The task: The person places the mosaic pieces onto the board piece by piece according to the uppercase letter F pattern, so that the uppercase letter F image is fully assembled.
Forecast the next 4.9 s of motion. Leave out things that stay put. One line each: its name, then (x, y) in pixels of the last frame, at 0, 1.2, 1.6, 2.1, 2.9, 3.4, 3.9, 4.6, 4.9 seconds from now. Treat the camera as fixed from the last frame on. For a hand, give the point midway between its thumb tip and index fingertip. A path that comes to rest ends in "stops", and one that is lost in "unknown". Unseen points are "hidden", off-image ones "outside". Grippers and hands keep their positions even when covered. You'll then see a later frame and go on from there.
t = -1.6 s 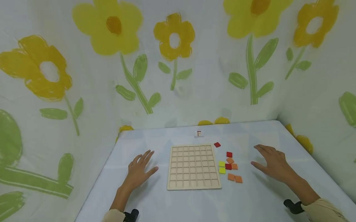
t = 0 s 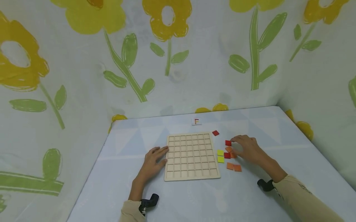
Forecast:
red square tile: (228, 143) (226, 141) (217, 140) (206, 137) (191, 137) (186, 138) (183, 139) stops
right hand: (231, 147) (226, 144) (217, 142) (206, 140) (191, 139) (185, 141) (182, 141) stops

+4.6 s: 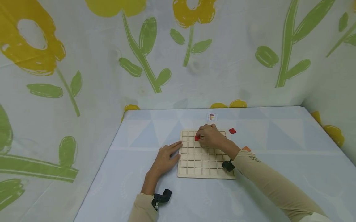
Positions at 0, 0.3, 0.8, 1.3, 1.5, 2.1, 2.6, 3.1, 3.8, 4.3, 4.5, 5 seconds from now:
red square tile: (233, 131) (233, 131) (233, 131) hidden hidden hidden (232, 130) (233, 131) (232, 131) (229, 131) (227, 131) (223, 132)
right hand: (196, 139) (196, 140) (200, 139) (211, 136) (215, 135) (224, 133) (230, 132) (232, 133) (231, 133) (229, 133) (226, 133) (222, 134)

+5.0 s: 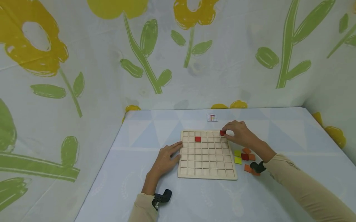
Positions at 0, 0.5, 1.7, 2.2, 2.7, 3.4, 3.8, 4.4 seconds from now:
red square tile: (223, 133) (218, 134) (208, 136) (206, 137) stops
right hand: (222, 135) (218, 136) (207, 138) (204, 140) (204, 141) (205, 141) (211, 140) (226, 145)

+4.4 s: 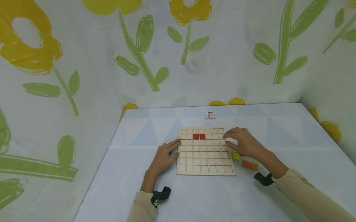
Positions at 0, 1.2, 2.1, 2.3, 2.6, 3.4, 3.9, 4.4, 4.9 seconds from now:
red square tile: hidden (243, 153) (242, 147) (236, 144) (229, 141) (216, 136) (212, 135) (209, 136) (208, 136)
right hand: (224, 142) (242, 155) (241, 149) (237, 147) (229, 143) (215, 138) (210, 137) stops

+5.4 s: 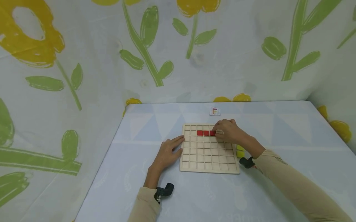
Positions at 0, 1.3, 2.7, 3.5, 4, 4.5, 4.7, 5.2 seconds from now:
orange square tile: (252, 163) (252, 163) (252, 163) (245, 150) (232, 145) (220, 139) (217, 138) (208, 136)
right hand: (214, 134) (243, 151) (251, 166) (243, 155) (231, 149) (219, 142) (215, 142) (206, 140)

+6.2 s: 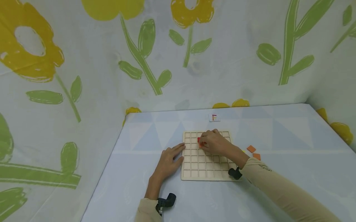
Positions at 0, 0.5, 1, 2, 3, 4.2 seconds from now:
right hand: (201, 148) (201, 148) (204, 148) (229, 151) (253, 164) (259, 171)

